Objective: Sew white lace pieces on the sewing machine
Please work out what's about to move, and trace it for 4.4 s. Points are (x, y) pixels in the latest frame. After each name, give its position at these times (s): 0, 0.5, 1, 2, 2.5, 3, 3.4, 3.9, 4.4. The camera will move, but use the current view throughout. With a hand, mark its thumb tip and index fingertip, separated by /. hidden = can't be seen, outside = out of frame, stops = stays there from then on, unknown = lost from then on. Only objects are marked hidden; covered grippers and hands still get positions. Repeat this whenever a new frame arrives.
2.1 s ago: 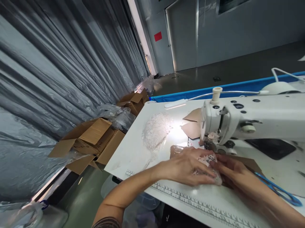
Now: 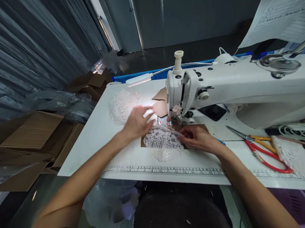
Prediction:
white lace piece: (163, 141) (163, 137) (166, 137) (161, 131) stops
left hand: (155, 120)/(156, 114) (167, 120)/(166, 117) (169, 125)/(171, 126) (171, 138)/(171, 138) stops
right hand: (178, 138)/(181, 140) (176, 133)/(176, 133) (181, 129)/(180, 134) (182, 130)/(178, 130) (181, 133)/(174, 129) (179, 136)/(172, 129) (182, 133)/(173, 127) (180, 135)/(171, 130) (184, 137)/(173, 132)

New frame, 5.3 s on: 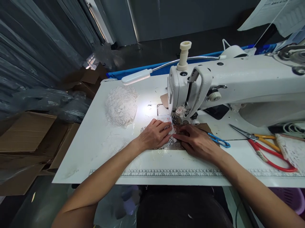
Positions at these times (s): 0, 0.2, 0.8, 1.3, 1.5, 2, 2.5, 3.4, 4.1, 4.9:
white lace piece: (163, 129) (163, 130) (163, 125) (163, 124) (163, 124) (163, 120) (163, 120) (163, 120) (163, 117) (164, 117)
left hand: (170, 136)/(173, 130) (171, 136)/(173, 130) (171, 134)/(172, 128) (171, 132)/(173, 125) (170, 131)/(174, 126) (170, 131)/(174, 127) (170, 131)/(174, 126) (171, 131)/(173, 127) (172, 126)/(173, 123) (170, 130)/(172, 127)
right hand: (183, 141)/(173, 138) (182, 141)/(172, 138) (181, 138)/(172, 135) (180, 137)/(172, 132) (180, 137)/(172, 133) (180, 138)/(172, 132) (180, 138)/(172, 132) (180, 137)/(171, 131) (180, 133)/(173, 126) (187, 123)/(184, 124)

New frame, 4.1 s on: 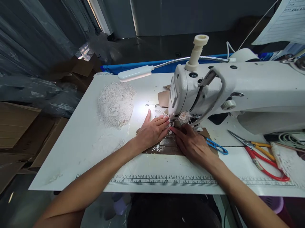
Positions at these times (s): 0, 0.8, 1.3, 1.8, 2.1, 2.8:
left hand: (171, 130)/(172, 126) (169, 133)/(170, 130) (168, 133)/(171, 132) (169, 135)/(171, 133) (169, 134)/(170, 134) (168, 136)/(169, 136)
right hand: (178, 137)/(171, 129) (187, 128)/(182, 128) (179, 136)/(171, 129) (186, 131)/(178, 125) (186, 131)/(179, 126) (179, 139)/(171, 133)

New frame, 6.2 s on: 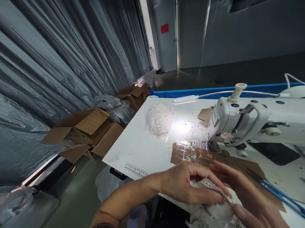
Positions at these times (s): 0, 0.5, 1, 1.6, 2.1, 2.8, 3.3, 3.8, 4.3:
white lace piece: (212, 204) (189, 160) (193, 162) (197, 166) (197, 155) (197, 153) stops
left hand: (223, 199)/(228, 194) (183, 145)/(185, 139) (199, 157)/(199, 158) (201, 153)/(195, 157) (206, 150)/(200, 142) (204, 157)/(205, 158) (205, 162)/(205, 163) (202, 160)/(204, 162) (204, 159)/(204, 161)

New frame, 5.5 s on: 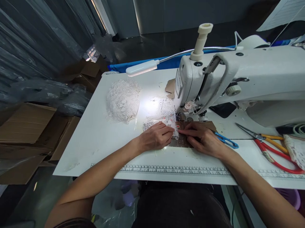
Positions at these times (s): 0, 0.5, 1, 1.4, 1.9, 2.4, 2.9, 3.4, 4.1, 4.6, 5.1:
white lace piece: (165, 129) (164, 128) (166, 128) (166, 128) (167, 127) (167, 128) (169, 124) stops
left hand: (172, 136)/(174, 136) (173, 138)/(173, 138) (174, 138)/(173, 130) (172, 138)/(172, 130) (172, 138)/(172, 129) (172, 138)/(173, 130) (176, 132)/(176, 127) (175, 129)/(175, 124) stops

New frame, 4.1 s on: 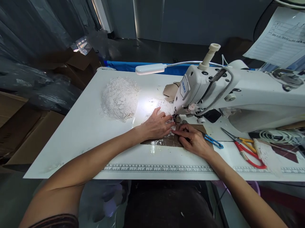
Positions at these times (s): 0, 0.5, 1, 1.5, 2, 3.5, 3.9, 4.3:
right hand: (181, 137)/(171, 133) (180, 139)/(171, 135) (183, 135)/(176, 130) (182, 136)/(174, 131) (181, 137)/(173, 133) (184, 135)/(176, 127) (182, 138)/(173, 131) (182, 138)/(173, 132)

